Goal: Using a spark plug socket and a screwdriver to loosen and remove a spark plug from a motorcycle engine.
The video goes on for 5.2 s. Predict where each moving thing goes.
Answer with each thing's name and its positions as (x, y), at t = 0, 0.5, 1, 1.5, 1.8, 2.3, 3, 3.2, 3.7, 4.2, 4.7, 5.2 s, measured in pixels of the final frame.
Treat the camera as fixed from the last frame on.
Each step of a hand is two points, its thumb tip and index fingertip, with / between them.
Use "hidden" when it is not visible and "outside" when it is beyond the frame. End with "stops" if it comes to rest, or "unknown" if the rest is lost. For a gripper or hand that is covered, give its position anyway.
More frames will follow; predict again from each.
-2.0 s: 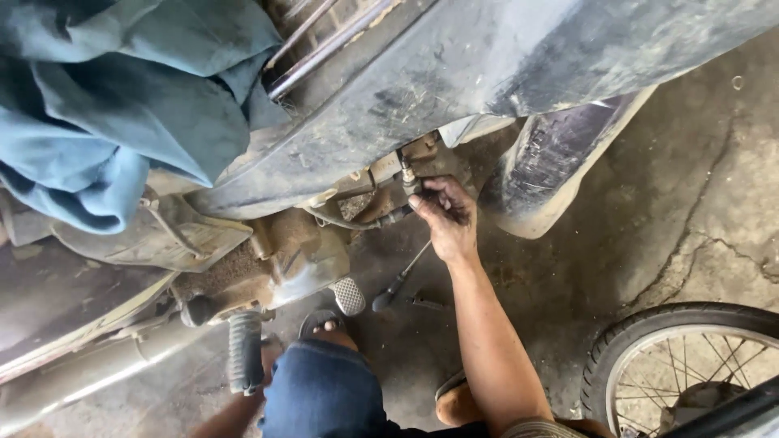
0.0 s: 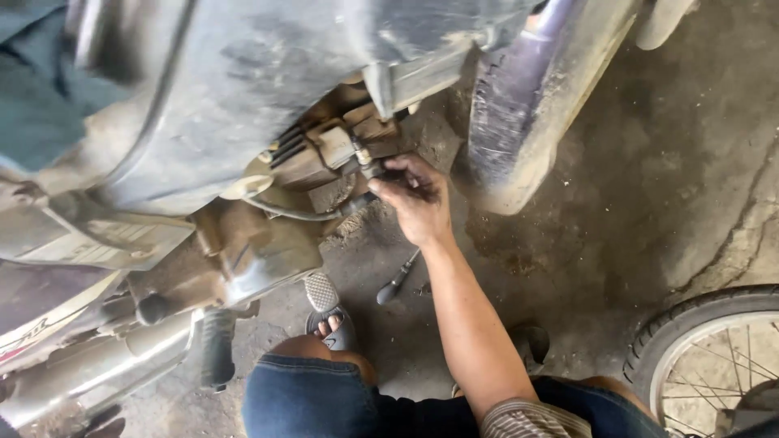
spark plug with black cap: (368, 163) (375, 168) (371, 164) (378, 178) (379, 187) (386, 212) (386, 237) (378, 231) (379, 226) (434, 246) (417, 247) (420, 250)
black ignition cable: (298, 214) (306, 213) (299, 218) (306, 239) (342, 237) (344, 242) (259, 205) (339, 249) (342, 249) (342, 263) (344, 254) (337, 252)
small black rubber sleeve: (354, 206) (361, 210) (358, 207) (363, 225) (359, 226) (362, 228) hidden hidden hidden (363, 243) (365, 234) (355, 237)
kick-start lever with rubber grip: hidden hidden (246, 334) outside stops
right hand: (367, 186)/(379, 170) (374, 188)/(386, 173) (377, 189)/(387, 174) (380, 219)/(385, 212) (381, 229)/(386, 214) (438, 187)/(406, 222) (376, 239)/(358, 226) (373, 262)/(373, 238) (394, 208)/(378, 262) (448, 258)/(435, 243) (418, 255)/(413, 229) (364, 256)/(368, 247)

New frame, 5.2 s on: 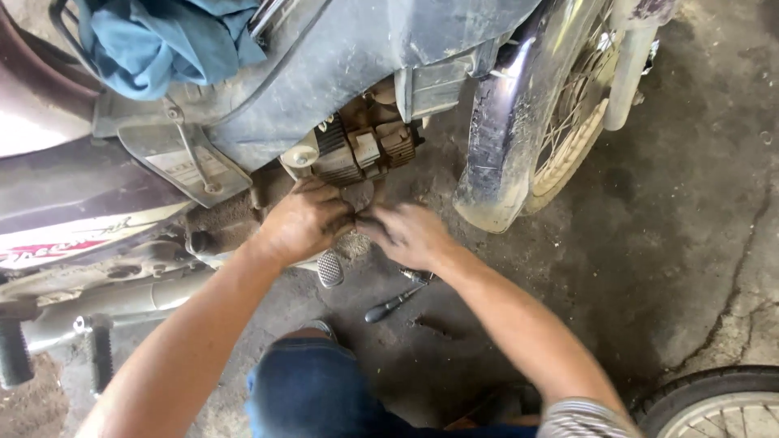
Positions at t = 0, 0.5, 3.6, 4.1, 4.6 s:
spark plug with black cap: (415, 276) (415, 276) (415, 276) (415, 276) (407, 291)
black ignition cable: (351, 219) (358, 206) (333, 173) (339, 180) (318, 180)
small black rubber sleeve: (365, 223) (390, 226) (467, 257) stops
left hand: (349, 220)/(342, 224) (341, 219)/(339, 205) unknown
right hand: (371, 227)/(375, 226) (370, 237)/(376, 224) (347, 190)/(339, 205) (380, 301)/(371, 278) (407, 298)/(411, 289)

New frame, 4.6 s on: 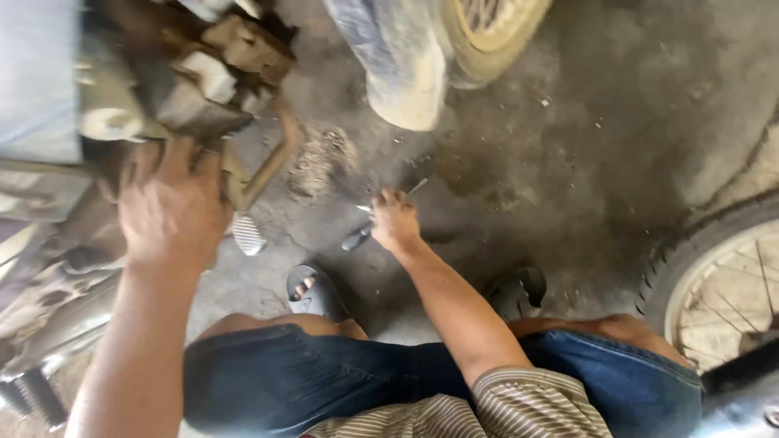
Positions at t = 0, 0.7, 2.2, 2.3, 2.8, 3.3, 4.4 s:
spark plug with black cap: (375, 208) (375, 184) (377, 208) stops
black ignition cable: (158, 140) (236, 148) (227, 150) (228, 152) (127, 146) (224, 158) (194, 166)
small black rubber sleeve: (412, 159) (412, 159) (267, 131) (269, 131) (259, 147) (270, 127) (267, 131)
left hand: (216, 178)/(215, 149) (228, 162)/(226, 149) (226, 165)/(218, 166) (226, 168)/(218, 171) (229, 161)/(229, 167) (211, 163)/(219, 168) (191, 173)/(190, 176)
right hand: (376, 217)/(377, 206) (358, 183)/(371, 185) (264, 143)/(264, 121) (257, 143)/(262, 120) (247, 135)/(258, 132) (250, 150)/(247, 132) (241, 150)/(262, 147)

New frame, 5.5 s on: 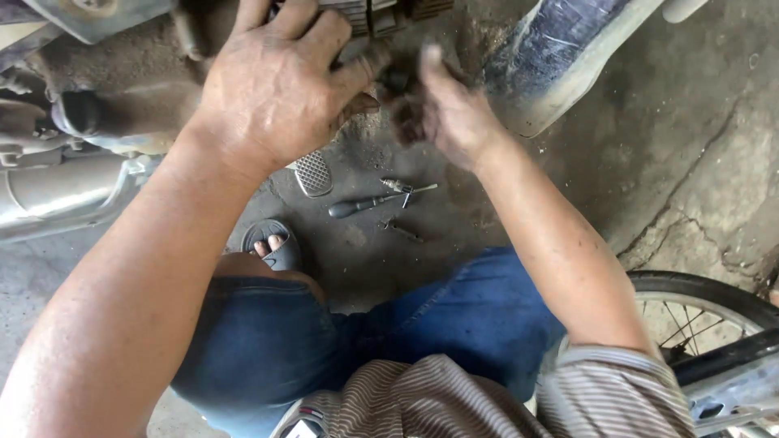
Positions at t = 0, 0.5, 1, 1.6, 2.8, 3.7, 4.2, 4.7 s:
spark plug with black cap: (397, 186) (391, 166) (467, 64) (457, 96) hidden (443, 65) (429, 143) (425, 81)
black ignition cable: hidden outside outside outside outside outside stops
left hand: (368, 80)/(372, 65) (387, 100)/(374, 76) (387, 92)/(371, 75) (383, 95)/(364, 83) (382, 102)/(360, 97) (368, 111)/(363, 95) (373, 109)/(361, 100) (372, 109)/(365, 93)
right hand: (424, 59)/(394, 72) (391, 177)/(394, 166) (438, 73)/(443, 44) (417, 92)/(431, 74) (400, 88)/(398, 89) (426, 112)/(462, 70) (406, 73)/(394, 120) (412, 109)/(415, 105)

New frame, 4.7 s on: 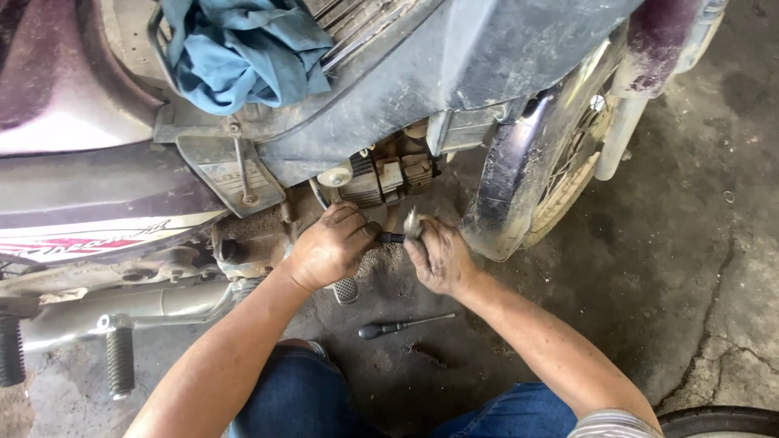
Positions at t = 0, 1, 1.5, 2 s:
spark plug with black cap: (413, 226) (414, 210) (409, 203) (409, 196)
black ignition cable: (320, 196) (330, 203) (328, 205) (346, 213)
small black rubber sleeve: (389, 237) hidden hidden (388, 220)
left hand: (377, 241)/(374, 234) (424, 219)/(422, 203) (422, 205)/(406, 208) (180, 309)/(145, 302)
right hand: (407, 243)/(411, 242) (407, 223)/(407, 228) (400, 231)/(404, 240) (408, 213)/(406, 205)

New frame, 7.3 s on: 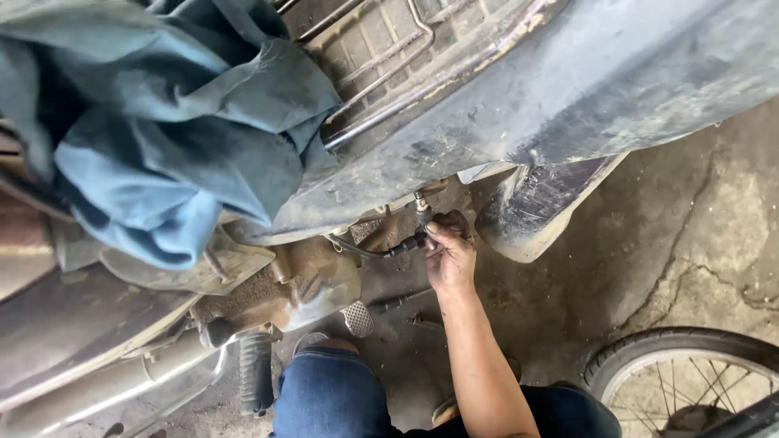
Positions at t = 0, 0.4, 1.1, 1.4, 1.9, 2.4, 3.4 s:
spark plug with black cap: (422, 212) (426, 212) (416, 209) (422, 217) (437, 278) (444, 311) (443, 280)
black ignition cable: (355, 248) (365, 248) (352, 247) (360, 259) (362, 285) (375, 308) (350, 292)
right hand: (431, 225)/(442, 226) (431, 224)/(442, 228) (424, 224)/(421, 221) (432, 230)/(420, 228) (441, 285)/(451, 273) (475, 319)/(448, 316) (464, 279)/(440, 280)

